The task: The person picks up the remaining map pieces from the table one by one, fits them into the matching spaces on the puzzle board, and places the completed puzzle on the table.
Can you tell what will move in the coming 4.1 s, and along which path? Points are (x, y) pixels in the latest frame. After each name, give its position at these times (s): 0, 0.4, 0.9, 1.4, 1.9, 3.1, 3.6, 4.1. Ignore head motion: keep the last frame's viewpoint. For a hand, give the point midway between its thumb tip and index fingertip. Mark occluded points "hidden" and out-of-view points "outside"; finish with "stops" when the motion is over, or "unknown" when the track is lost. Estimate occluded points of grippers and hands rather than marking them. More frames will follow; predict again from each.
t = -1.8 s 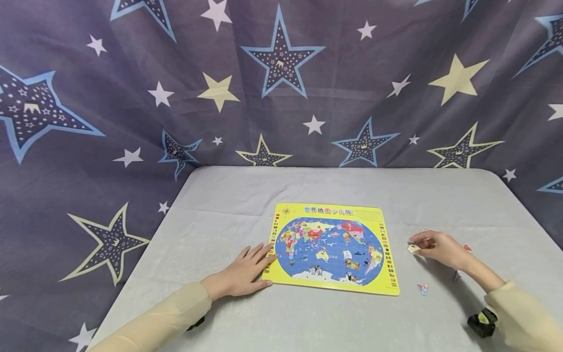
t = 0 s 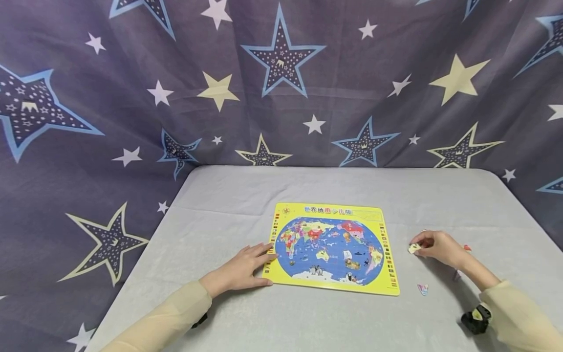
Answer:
yellow Australia map piece: (413, 248) (414, 247) (406, 245) (388, 241) (371, 238) (340, 239) (332, 244) (326, 249)
right hand: (405, 248) (406, 245) (400, 241) (383, 238) (367, 235) (336, 236) (327, 240) (320, 246)

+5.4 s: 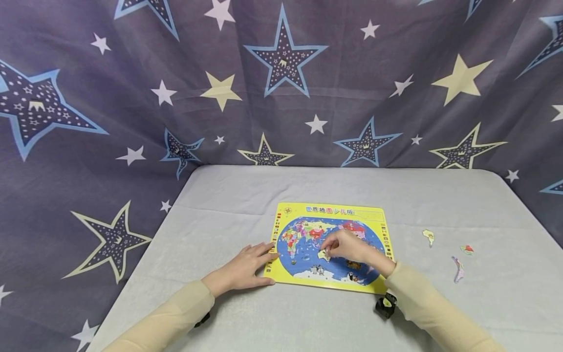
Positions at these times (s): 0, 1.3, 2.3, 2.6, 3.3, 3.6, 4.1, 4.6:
right hand: (316, 252) (316, 253) (317, 252) (324, 247) (351, 241) (364, 239) (385, 237) (403, 236)

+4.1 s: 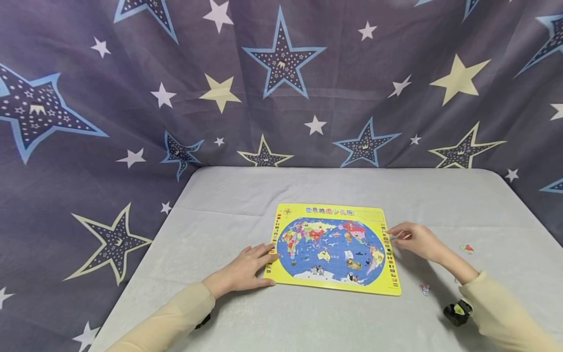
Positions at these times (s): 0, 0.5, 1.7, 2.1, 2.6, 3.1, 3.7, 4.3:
yellow South America map piece: hidden hidden (428, 236) (429, 236) (430, 235) (429, 236) (430, 235) (415, 236)
right hand: (384, 237) (403, 236) (417, 239) (417, 239) (417, 240) (418, 240) (418, 240) (406, 239)

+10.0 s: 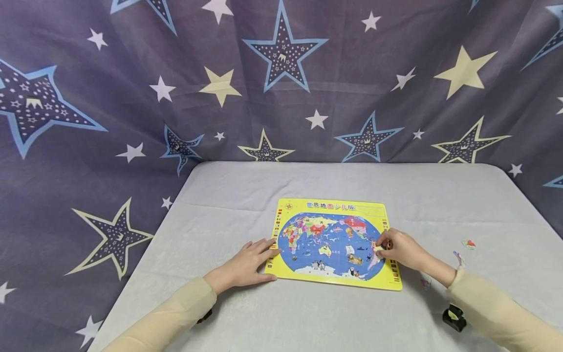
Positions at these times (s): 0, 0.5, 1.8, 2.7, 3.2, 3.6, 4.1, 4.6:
right hand: (370, 249) (370, 247) (413, 246) (443, 257) (449, 260) stops

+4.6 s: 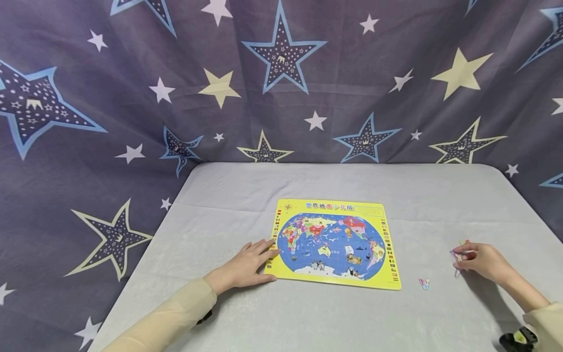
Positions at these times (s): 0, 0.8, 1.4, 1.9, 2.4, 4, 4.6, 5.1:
long pink-purple map piece: (458, 263) (458, 262) (452, 258) (436, 252) (419, 251) (380, 255) (376, 254) (375, 256)
right hand: (446, 257) (445, 254) (438, 248) (424, 243) (411, 239) (375, 240) (369, 245) (367, 247)

